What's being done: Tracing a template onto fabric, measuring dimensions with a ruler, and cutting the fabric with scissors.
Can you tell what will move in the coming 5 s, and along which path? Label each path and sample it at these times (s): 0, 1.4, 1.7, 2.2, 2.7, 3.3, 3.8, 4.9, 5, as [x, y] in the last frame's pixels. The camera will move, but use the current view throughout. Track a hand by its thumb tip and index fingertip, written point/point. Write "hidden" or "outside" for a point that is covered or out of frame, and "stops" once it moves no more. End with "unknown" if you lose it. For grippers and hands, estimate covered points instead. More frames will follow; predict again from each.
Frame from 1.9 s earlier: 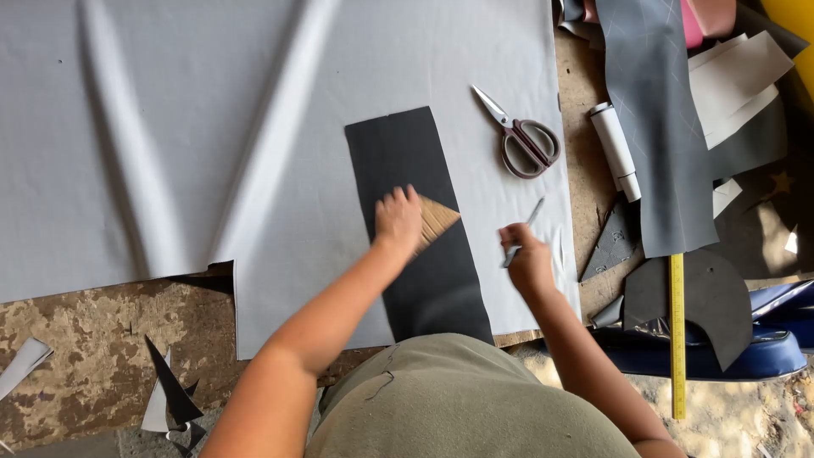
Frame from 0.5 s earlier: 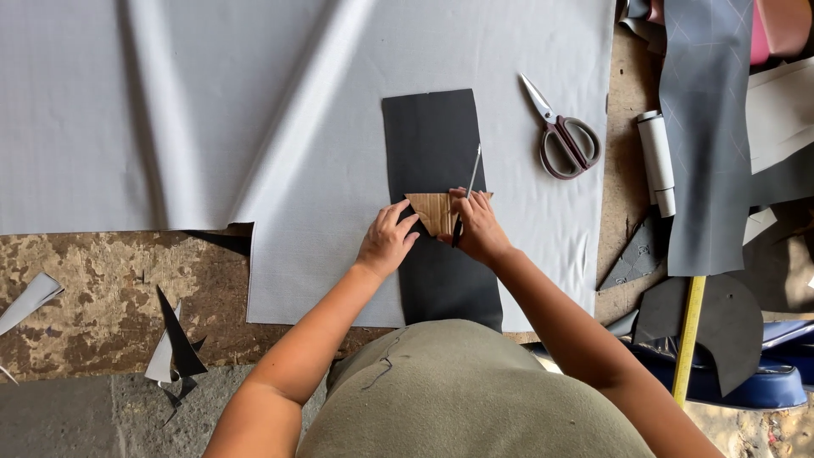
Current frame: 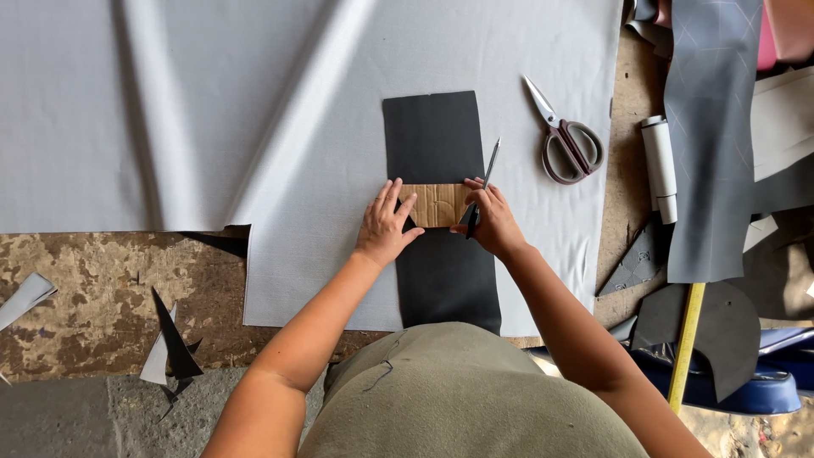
trapezoid cardboard template: [439, 205] [442, 195] [445, 198] [444, 197] [441, 199] [440, 198] [460, 256] [441, 208] [443, 209]
black and silver pen: [483, 188] [511, 208] [449, 236] [444, 238] [501, 229] [493, 227] [496, 248] [492, 206] [492, 207]
left hand: [422, 231]/[414, 196] [424, 180]/[425, 183] [412, 204]/[461, 185] [413, 200]/[457, 186] [457, 189]/[440, 184] [443, 182]/[452, 186] [451, 298]/[459, 290] [405, 230]/[412, 224] [405, 230]/[412, 224]
right hand: [449, 231]/[468, 203] [505, 198]/[502, 180] [442, 237]/[428, 227] [442, 237]/[429, 235] [498, 228]/[484, 226] [487, 221]/[475, 216] [461, 283]/[482, 260] [468, 224]/[477, 221] [467, 225]/[478, 222]

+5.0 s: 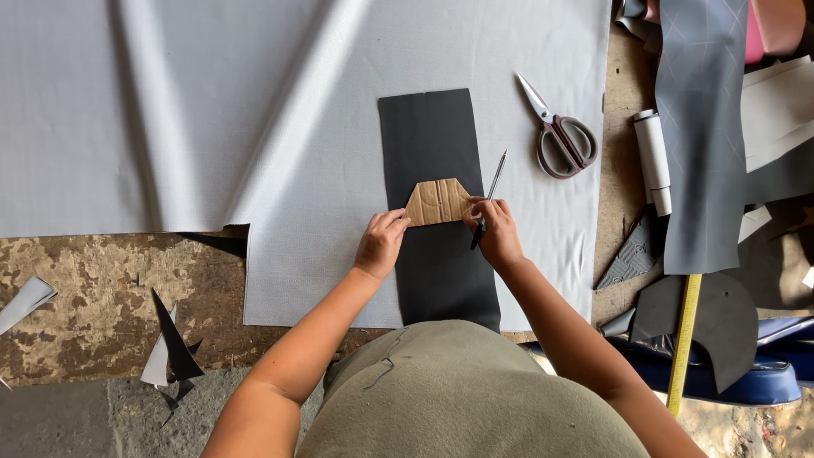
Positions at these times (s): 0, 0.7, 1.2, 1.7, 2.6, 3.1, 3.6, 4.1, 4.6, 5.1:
trapezoid cardboard template: [440, 204] [439, 203] [437, 201] [437, 201] [438, 206] [439, 204] [438, 203] [465, 251] [437, 259] [439, 245]
black and silver pen: [488, 200] [488, 199] [486, 199] [486, 198] [420, 192] [485, 158] [506, 202] [529, 252] [455, 247] [471, 228]
left hand: [404, 226]/[410, 220] [402, 224]/[409, 218] [401, 224]/[407, 219] [401, 224]/[408, 220] [456, 238]/[456, 217] [455, 241]/[459, 211] [454, 234]/[459, 209] [452, 258]/[448, 248] [406, 271]/[406, 243] [415, 262]/[408, 234]
right hand: [465, 219]/[475, 215] [465, 218]/[474, 216] [464, 216]/[474, 215] [462, 216]/[474, 214] [413, 194]/[404, 205] [476, 157]/[461, 160] [494, 195]/[483, 200] [505, 246]/[518, 255] [442, 282]/[445, 261] [449, 267]/[458, 243]

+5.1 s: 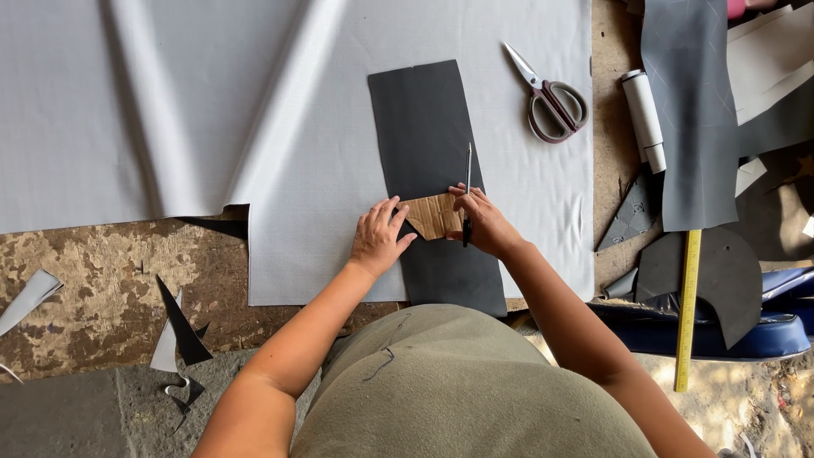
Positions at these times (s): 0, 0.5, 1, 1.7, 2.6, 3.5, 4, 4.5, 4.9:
trapezoid cardboard template: [438, 215] [436, 215] [436, 212] [443, 201] [441, 205] [453, 274] [445, 214] [433, 199] [433, 194]
black and silver pen: [468, 195] [466, 193] [465, 192] [426, 224] [510, 225] [487, 251] [483, 210] [477, 194] [479, 195]
black rectangular fabric strip: [435, 187] [435, 187] [435, 187] [435, 187] [435, 187] [435, 187] [428, 165] stops
left hand: [415, 235]/[406, 208] [416, 230]/[406, 205] [414, 214]/[422, 198] [432, 209]/[436, 196] [434, 195]/[434, 197] [438, 276]/[448, 268] [403, 197]/[397, 179] [397, 224]/[399, 209] [396, 217]/[399, 213]
right hand: [448, 236]/[455, 210] [448, 235]/[454, 211] [443, 233]/[452, 205] [416, 220]/[407, 213] [499, 218]/[489, 217] [445, 264]/[475, 258] [446, 243]/[468, 220] [447, 215]/[464, 204] [451, 209]/[468, 205]

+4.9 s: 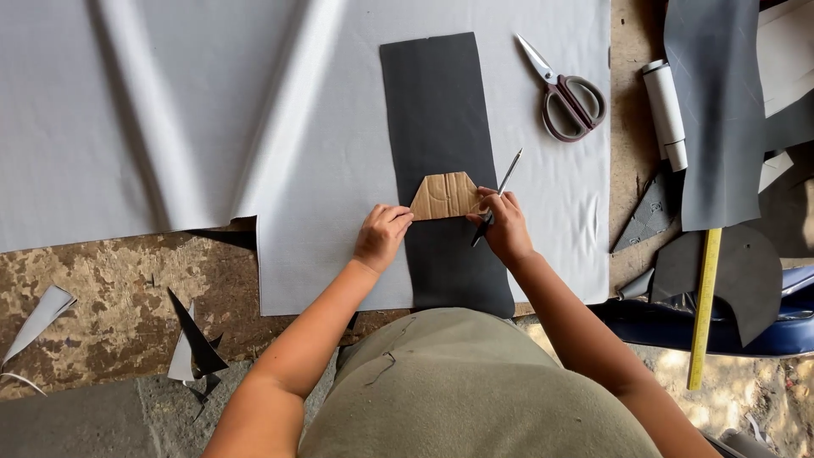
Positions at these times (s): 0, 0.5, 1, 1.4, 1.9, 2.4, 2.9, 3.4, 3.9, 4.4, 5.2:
trapezoid cardboard template: [448, 197] [449, 196] [449, 193] [451, 196] [453, 197] [452, 196] [452, 195] [452, 196] [448, 200] [453, 198] [484, 252]
black and silver pen: [496, 198] [497, 197] [515, 177] [500, 191] [497, 194] [496, 195] [498, 194] [487, 181] [434, 185] [507, 173] [508, 249]
left hand: [409, 221]/[413, 217] [410, 220]/[415, 216] [448, 235]/[456, 213] [423, 221]/[427, 202] [422, 218]/[428, 208] [420, 217]/[426, 208] [443, 223]/[448, 217] [452, 235]/[457, 214] [451, 234]/[456, 213] [456, 227]/[456, 216] [460, 262]/[455, 252]
right hand: [466, 213]/[485, 209] [467, 212]/[484, 209] [481, 188]/[492, 177] [478, 219]/[485, 200] [478, 215]/[483, 203] [477, 215]/[482, 203] [477, 213]/[483, 202] [473, 166]/[460, 167] [420, 189]/[427, 189] [488, 168]/[489, 171] [479, 272]/[496, 253]

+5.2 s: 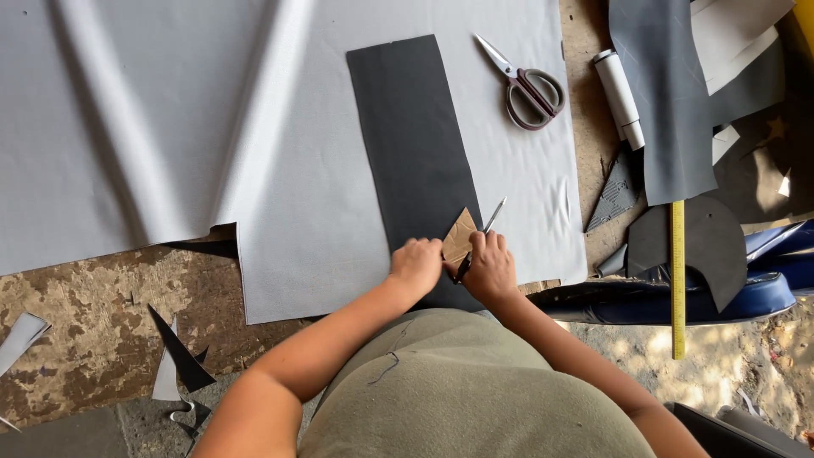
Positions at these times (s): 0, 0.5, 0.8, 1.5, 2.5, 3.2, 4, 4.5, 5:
trapezoid cardboard template: [460, 244] [438, 241] [436, 235] [433, 233] [436, 228] [435, 229] [433, 227] [450, 249] [433, 235]
black and silver pen: [482, 238] [467, 237] [467, 231] [465, 229] [491, 252] [451, 273] [505, 227] [499, 264] [456, 241]
left hand: [439, 257]/[434, 249] [412, 268]/[408, 245] [412, 261]/[410, 240] [412, 259]/[410, 238] [414, 238]/[422, 224] [432, 230]/[419, 229] [406, 233]/[422, 222] [434, 267]/[437, 255] [403, 231]/[402, 213]
right hand: [457, 263]/[471, 243] [443, 265]/[454, 237] [445, 254]/[456, 234] [441, 253]/[456, 234] [483, 235]/[471, 223] [437, 266]/[430, 268] [493, 216]/[485, 214] [485, 258]/[484, 261] [426, 273]/[445, 244]

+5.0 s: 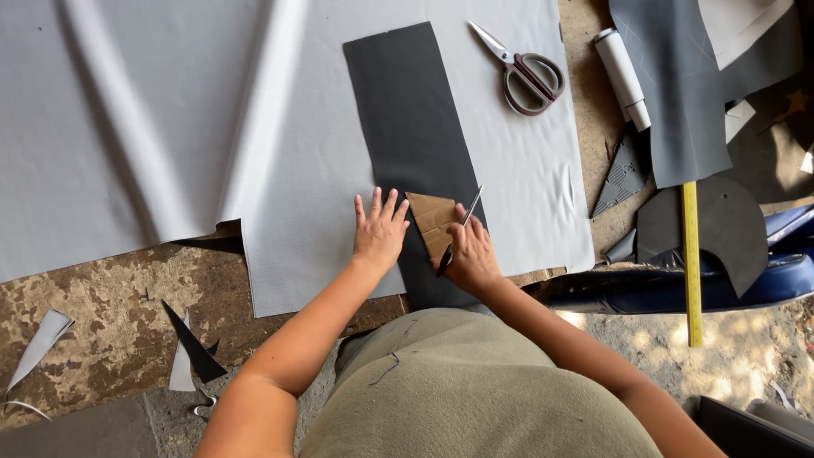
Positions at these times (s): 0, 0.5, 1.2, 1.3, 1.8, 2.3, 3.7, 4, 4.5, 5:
trapezoid cardboard template: [438, 225] [453, 238] [431, 201] stops
black and silver pen: [460, 230] [471, 220] [473, 201] [477, 206] [475, 200] [474, 200] [476, 199] [477, 198] [478, 195] [426, 179]
black rectangular fabric strip: [421, 167] [424, 150] stops
left hand: [407, 222]/[406, 204] [393, 194]/[396, 184] [401, 223]/[401, 215] [400, 221]/[400, 214] [398, 216]/[399, 209] [398, 217]/[399, 210] [400, 217]/[401, 211] [400, 216]/[402, 211] [443, 224]/[440, 205] [438, 226]/[441, 201]
right hand: [432, 263]/[449, 233] [453, 249]/[457, 222] [447, 217]/[460, 204] [449, 220]/[464, 211] [451, 209]/[462, 208] [452, 209]/[462, 207] [456, 208]/[464, 206] [457, 207]/[464, 205] [458, 206]/[464, 199] [407, 181]/[411, 187]

